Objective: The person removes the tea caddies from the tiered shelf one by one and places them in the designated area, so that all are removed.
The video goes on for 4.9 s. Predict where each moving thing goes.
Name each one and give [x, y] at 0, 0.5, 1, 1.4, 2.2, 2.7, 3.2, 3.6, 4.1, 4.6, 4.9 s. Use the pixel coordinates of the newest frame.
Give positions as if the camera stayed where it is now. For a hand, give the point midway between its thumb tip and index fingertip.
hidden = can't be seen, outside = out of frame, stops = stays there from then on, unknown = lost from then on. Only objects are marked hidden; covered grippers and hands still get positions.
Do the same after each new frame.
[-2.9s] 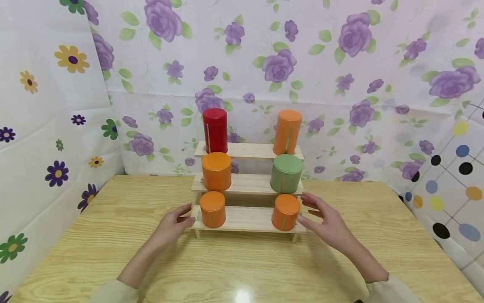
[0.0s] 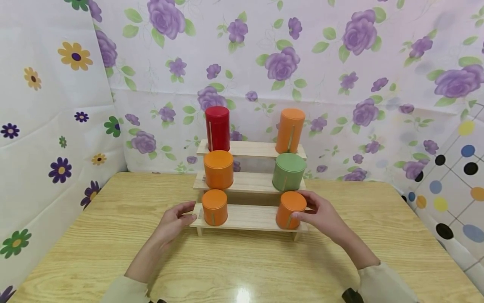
small orange tea caddy: [291, 210] [305, 204] [319, 195] [330, 189] [333, 187] [329, 185] [323, 183] [322, 185] stops
right hand: [289, 201] [303, 194] [318, 185] [329, 180] [332, 178] [327, 177] [321, 174] [321, 175] [320, 178] stops

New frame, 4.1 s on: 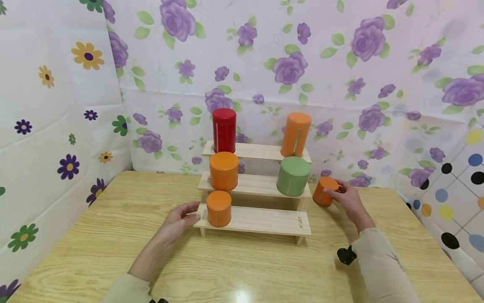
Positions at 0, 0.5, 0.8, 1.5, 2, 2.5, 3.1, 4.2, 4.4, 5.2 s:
right hand: [324, 182] [323, 184] [325, 184] [336, 169] [334, 161] [314, 162] [274, 183] [235, 200] [230, 199] [221, 199]

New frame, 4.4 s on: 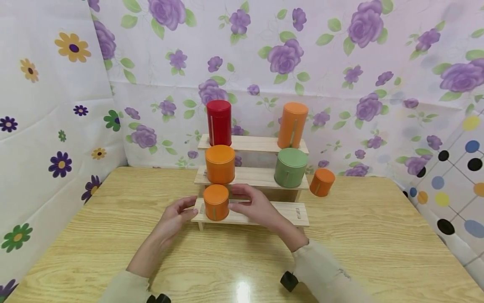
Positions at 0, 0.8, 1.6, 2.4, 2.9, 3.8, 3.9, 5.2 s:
small orange tea caddy: [216, 202] [216, 202] [217, 202] [217, 204] [224, 202] [250, 197] [256, 198] [313, 194]
right hand: [226, 194] [218, 194] [215, 195] [214, 198] [223, 194] [247, 190] [253, 191] [310, 187]

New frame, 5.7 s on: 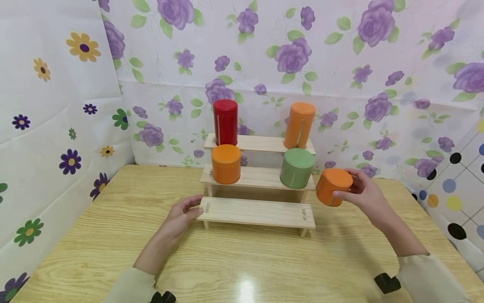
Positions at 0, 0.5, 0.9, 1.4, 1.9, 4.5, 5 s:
small orange tea caddy: [334, 187] [350, 171] [357, 167] [365, 164] [366, 166] hidden [366, 187]
right hand: [332, 179] [349, 164] [352, 159] [359, 155] [360, 158] unknown

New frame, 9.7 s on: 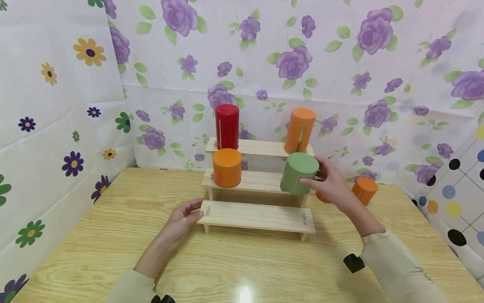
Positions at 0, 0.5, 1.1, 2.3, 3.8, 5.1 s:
green tea caddy: [299, 173] [311, 171] [328, 169] [339, 187] [338, 208] [338, 208]
right hand: [300, 167] [310, 163] [329, 163] [340, 181] [338, 201] [350, 188]

